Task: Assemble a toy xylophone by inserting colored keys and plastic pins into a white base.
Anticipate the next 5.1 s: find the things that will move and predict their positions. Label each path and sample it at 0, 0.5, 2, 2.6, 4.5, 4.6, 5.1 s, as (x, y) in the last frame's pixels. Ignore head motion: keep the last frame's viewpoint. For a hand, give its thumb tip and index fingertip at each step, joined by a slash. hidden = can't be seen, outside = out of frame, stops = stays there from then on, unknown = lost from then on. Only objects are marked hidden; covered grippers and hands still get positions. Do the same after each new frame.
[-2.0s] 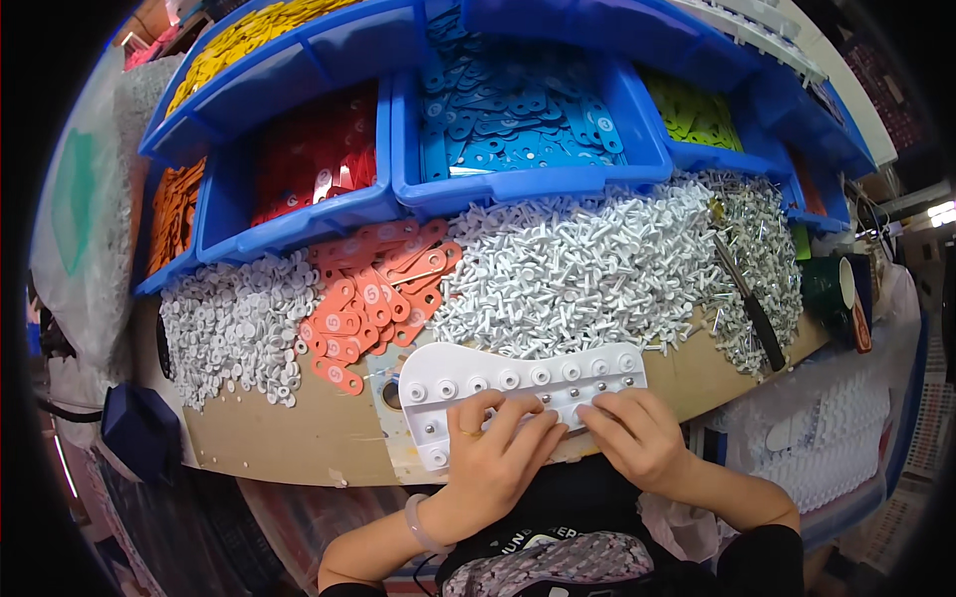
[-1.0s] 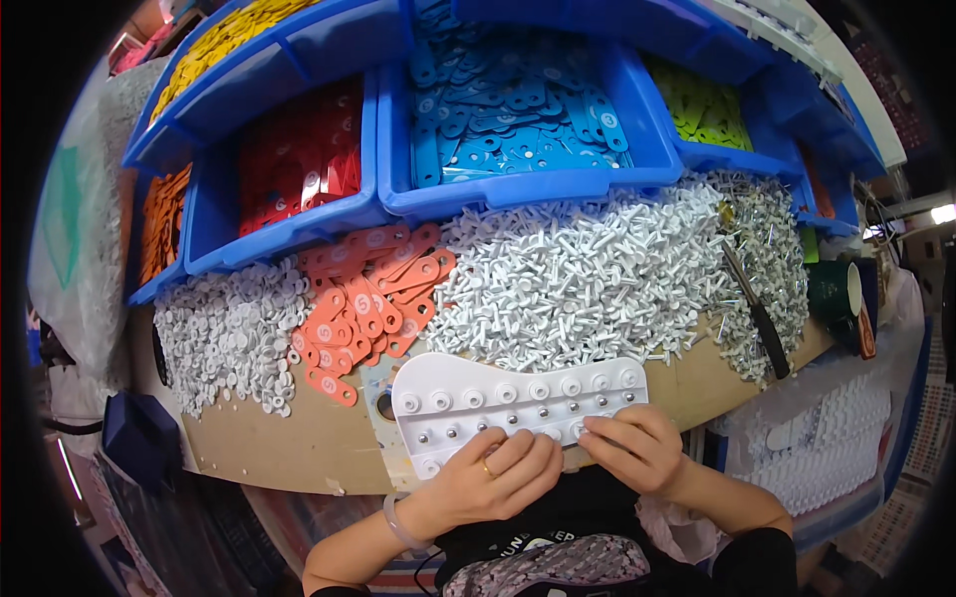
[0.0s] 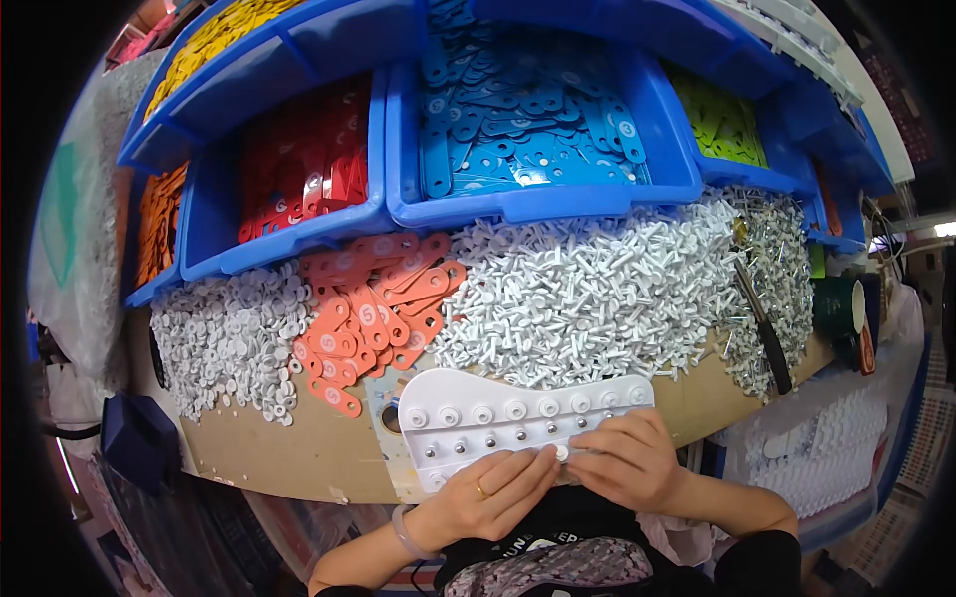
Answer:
white xylophone base: (526, 430) (530, 420) (523, 414) (512, 444) (516, 416) (518, 415) (522, 429)
left hand: (529, 477)/(551, 463) (537, 482)/(552, 466) (305, 404)/(298, 390) (359, 432)/(354, 417) (305, 397)/(297, 386) (301, 392)/(295, 383) (289, 427)/(283, 418)
right hand: (580, 468)/(574, 450) (578, 463)/(578, 455) (452, 464)/(426, 459) (334, 361)/(321, 346) (514, 425)/(487, 420) (487, 425)/(458, 420) (330, 393)/(325, 389)

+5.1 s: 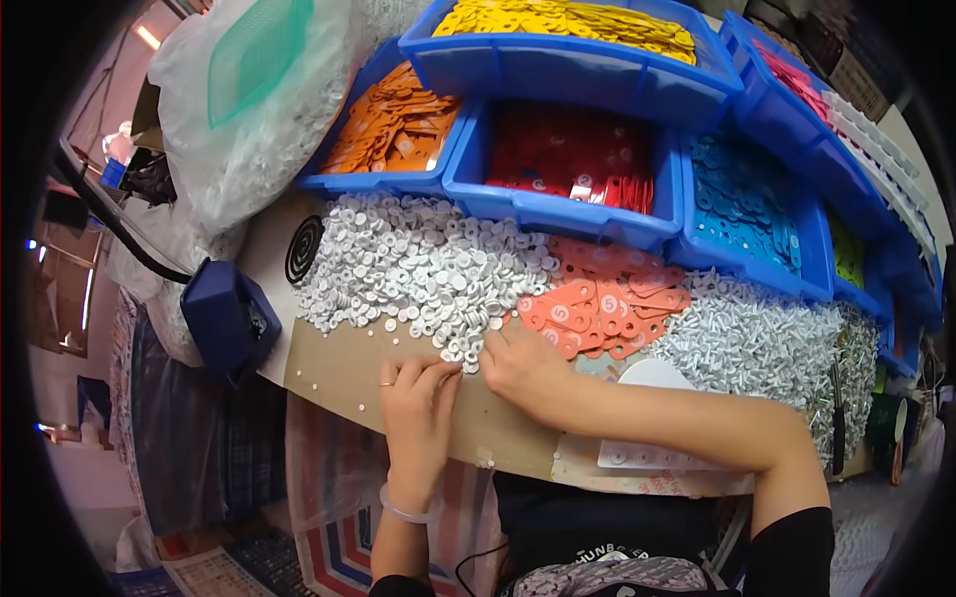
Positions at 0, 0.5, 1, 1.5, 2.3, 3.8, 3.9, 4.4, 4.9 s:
white xylophone base: (672, 445) (672, 445) (672, 445) (672, 445) (681, 425) stops
orange key number 1: hidden hidden hidden hidden hidden hidden (436, 158) (529, 261) (596, 406)
red key number 2: hidden hidden hidden hidden hidden hidden (588, 142) (700, 344) (692, 406)
white plastic washer: (454, 367) (482, 369) (734, 460) (726, 465) hidden hidden hidden hidden hidden
white plastic washer: (485, 346) (756, 382) (741, 461) (740, 464) hidden hidden hidden hidden hidden
left hand: (455, 377)/(455, 365) (497, 393)/(503, 380) (713, 479)/(738, 458) (695, 491)/(728, 468) (683, 475)/(709, 437) (425, 167)/(419, 168) (435, 169)/(426, 173) (519, 267)/(511, 220) (567, 409)/(557, 367)
right hand: (497, 364)/(497, 357) (754, 397)/(759, 389) (742, 469)/(745, 461) (737, 478)/(749, 462) (728, 466)/(744, 439) (583, 178)/(579, 177) (591, 158)/(592, 156) (709, 332)/(707, 299) (697, 443)/(700, 417)

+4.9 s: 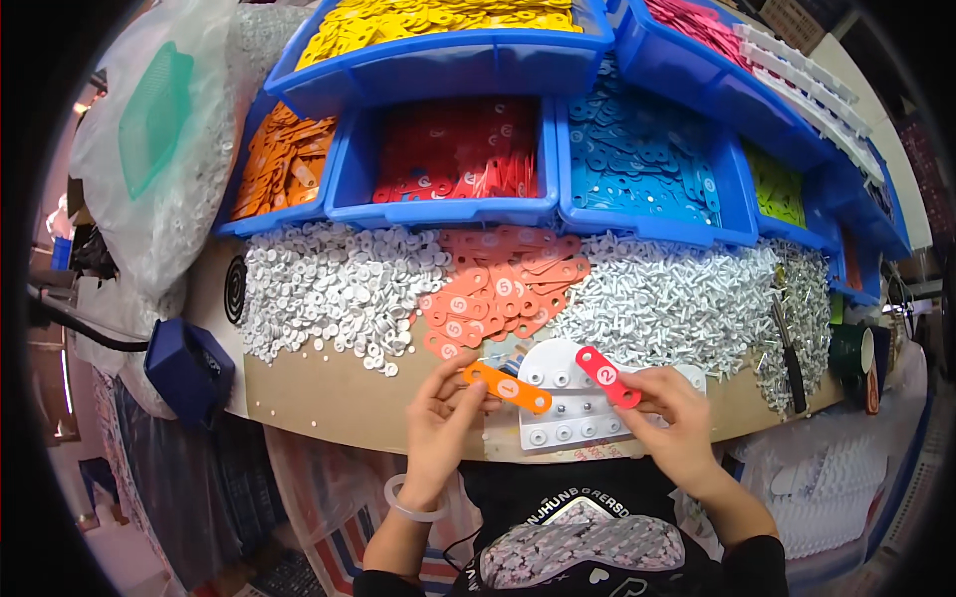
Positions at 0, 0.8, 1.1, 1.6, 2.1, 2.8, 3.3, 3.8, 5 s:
orange key number 1: (508, 388) (530, 393) (533, 406) stops
red key number 2: (606, 376) (566, 407) stops
blue key number 3: hidden hidden hidden hidden hidden (601, 296) (587, 408) stops
lime green key number 4: hidden hidden hidden hidden hidden (781, 172) (620, 403) (612, 403) (611, 403)
left hand: (486, 392)/(472, 352) (503, 432)/(513, 416) (540, 453)/(541, 434) (543, 468)/(547, 443) (588, 159)/(585, 158) (557, 331)/(573, 305) (572, 459)/(596, 438) (583, 456)/(592, 425) (510, 292)/(517, 281)
right hand: (625, 409)/(622, 383) (575, 455)/(573, 427) (572, 429)/(545, 392) (582, 425)/(549, 393) (711, 275)/(708, 246) (793, 201)/(794, 198) (633, 439)/(632, 421) (611, 447)/(612, 427) (849, 256)/(852, 250)

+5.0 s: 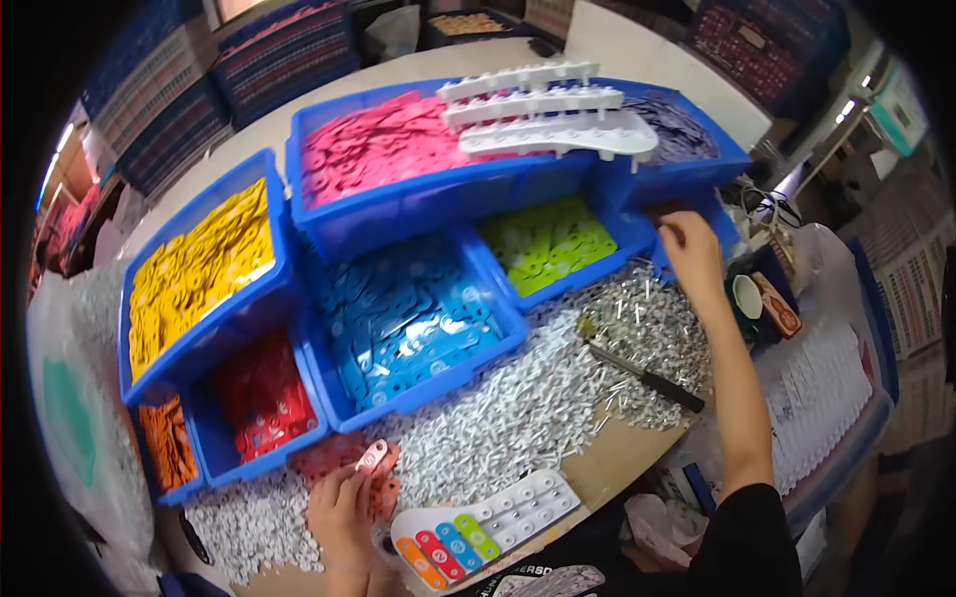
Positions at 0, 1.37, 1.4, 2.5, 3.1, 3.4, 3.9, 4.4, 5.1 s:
salmon key number 5: (369, 460) hidden hidden (473, 538) (491, 521) stops
yellow key number 6: hidden hidden hidden (540, 487) (511, 510) stops
left hand: (353, 486)/(352, 478) (347, 533)/(339, 521) (356, 530)/(348, 517) (476, 555)/(476, 539) (508, 554)/(509, 532) (515, 553)/(511, 537) (517, 540)/(493, 520) (476, 505)/(476, 477) (419, 169)/(426, 158)
right hand: (666, 233)/(667, 224) (352, 338)/(349, 321) (305, 312)/(306, 297) (539, 463)/(534, 451) (505, 493)/(498, 486) (514, 503)/(501, 496) (534, 534)/(510, 497) (534, 477)/(530, 433) (682, 147)/(683, 138)

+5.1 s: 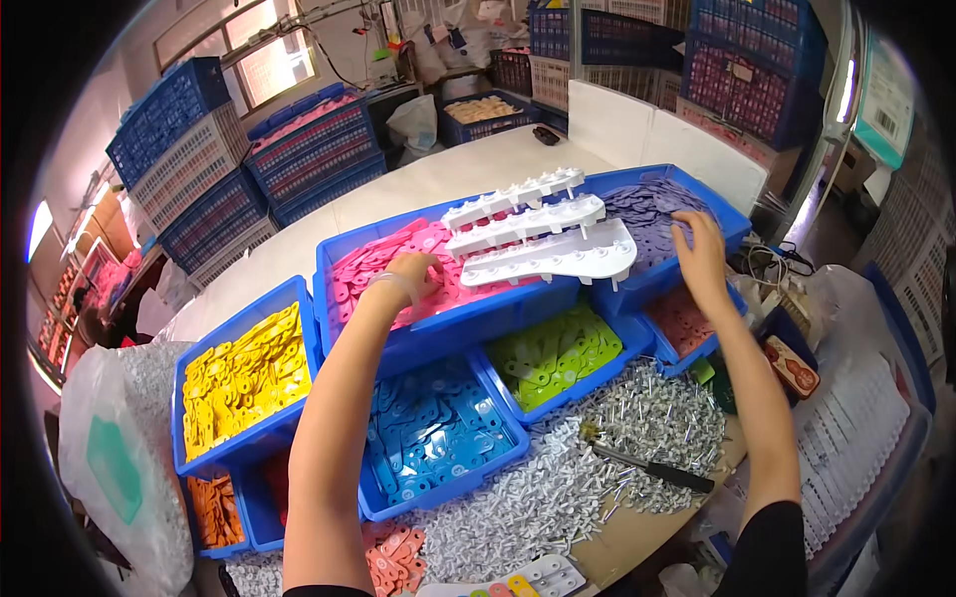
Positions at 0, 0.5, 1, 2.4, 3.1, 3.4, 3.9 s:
white xylophone base: (508, 587) (508, 587) (508, 587) (508, 587) (508, 587) outside outside
pink key number 7: hidden hidden (392, 261) (542, 581) stops
lavender key number 8: hidden hidden (650, 342) (555, 576) stops
left hand: (436, 288)/(441, 276) (416, 293)/(413, 287) (393, 268)/(393, 265) outside/(558, 594) outside/(545, 571) outside/(545, 573) outside/(429, 584)
right hand: (675, 234)/(676, 223) (659, 237)/(662, 234) (652, 341)/(641, 331) (554, 567)/(549, 559) (580, 591)/(558, 559) (585, 590)/(562, 563) (506, 563)/(482, 555)

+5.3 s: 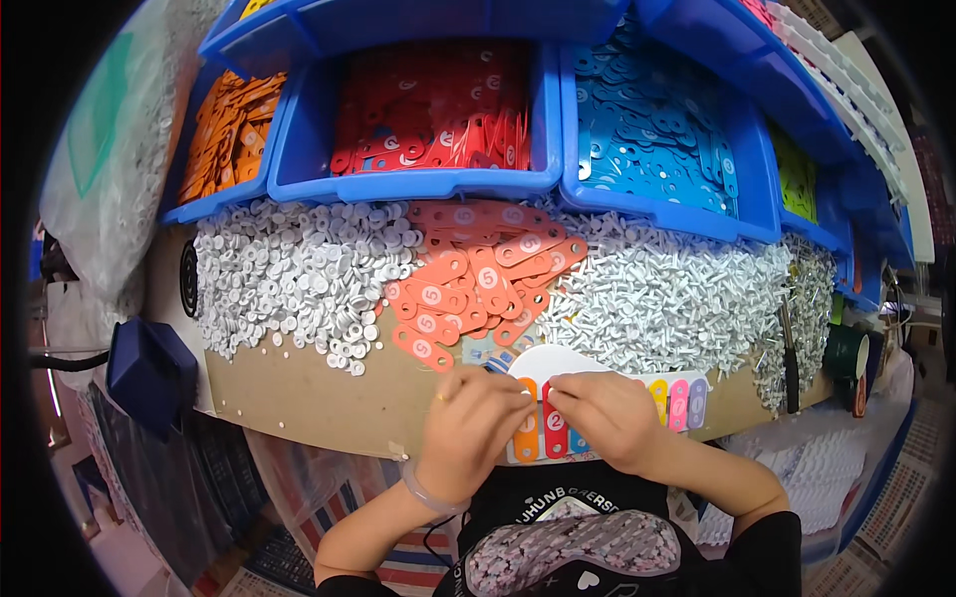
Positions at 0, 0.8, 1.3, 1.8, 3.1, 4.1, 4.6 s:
white plastic pin: hidden hidden (526, 326) (522, 454) (527, 454) (527, 454) hidden
white plastic pin: hidden hidden (614, 334) (551, 451) stops
white plastic pin: hidden hidden hidden hidden hidden (501, 319) (583, 380)
white plastic pin: hidden hidden hidden hidden hidden (538, 318) (638, 366)
left hand: (523, 410)/(520, 390) (520, 332)/(516, 314) (516, 343)/(509, 338) (509, 466)/(506, 456) (509, 442)/(495, 395) (484, 341)/(493, 322) (567, 417)/(585, 392)
right hand: (561, 411)/(561, 396) (581, 329)/(580, 313) (616, 364)/(616, 348) (561, 459)/(561, 448) (583, 323)/(574, 300) (551, 330)/(547, 315) (641, 382)/(639, 362)

